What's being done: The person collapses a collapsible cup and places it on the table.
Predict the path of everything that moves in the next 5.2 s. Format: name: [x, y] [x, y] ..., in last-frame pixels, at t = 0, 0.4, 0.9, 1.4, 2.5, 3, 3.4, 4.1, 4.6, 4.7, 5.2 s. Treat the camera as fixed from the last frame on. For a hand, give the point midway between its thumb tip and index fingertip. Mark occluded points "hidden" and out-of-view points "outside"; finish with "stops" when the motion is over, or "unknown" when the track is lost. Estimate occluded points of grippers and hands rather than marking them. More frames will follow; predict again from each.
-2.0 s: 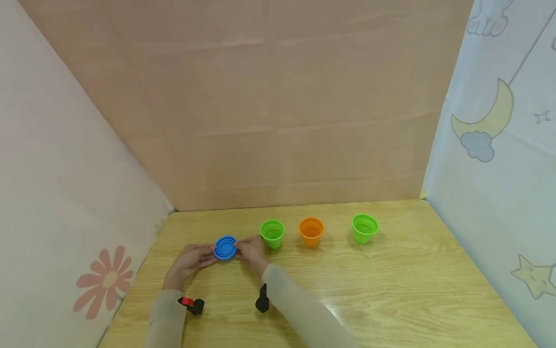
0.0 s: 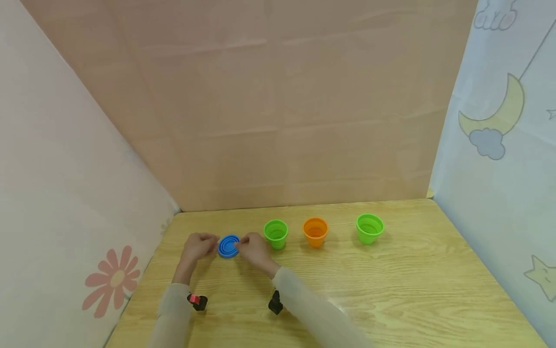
green collapsible cup: [276, 233] [276, 233] [276, 233] [276, 232] [274, 234] [275, 239] [283, 249] [299, 261] stops
left hand: [219, 241] [238, 235] [258, 235] [268, 236] [275, 237] [275, 242] [283, 252] [299, 264] stops
right hand: [238, 247] [251, 242] [282, 236] [283, 236] [283, 238] [282, 243] [291, 253] [309, 265] [308, 264] [309, 264] [308, 256]

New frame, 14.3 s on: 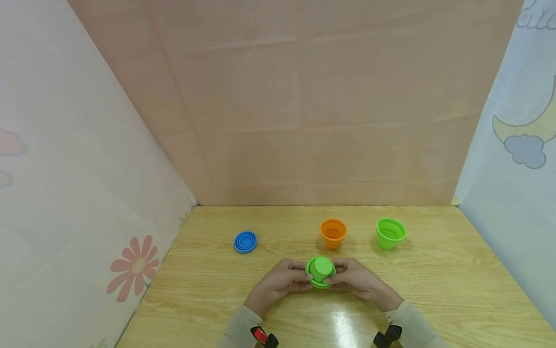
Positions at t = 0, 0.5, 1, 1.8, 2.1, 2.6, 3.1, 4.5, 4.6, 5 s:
right hand: [327, 278] [331, 266] [331, 267] stops

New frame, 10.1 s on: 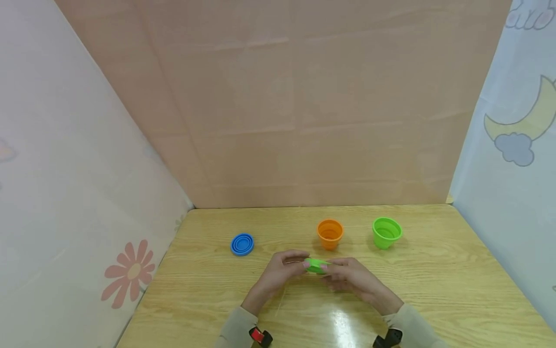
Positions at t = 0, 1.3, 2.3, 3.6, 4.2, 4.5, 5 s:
green collapsible cup: [317, 266] [315, 272] [307, 269] [278, 244] stops
left hand: [313, 262] [312, 270] [303, 269] [272, 243] [275, 241] stops
right hand: [327, 273] [326, 273] [320, 269] [289, 245] [292, 240] stops

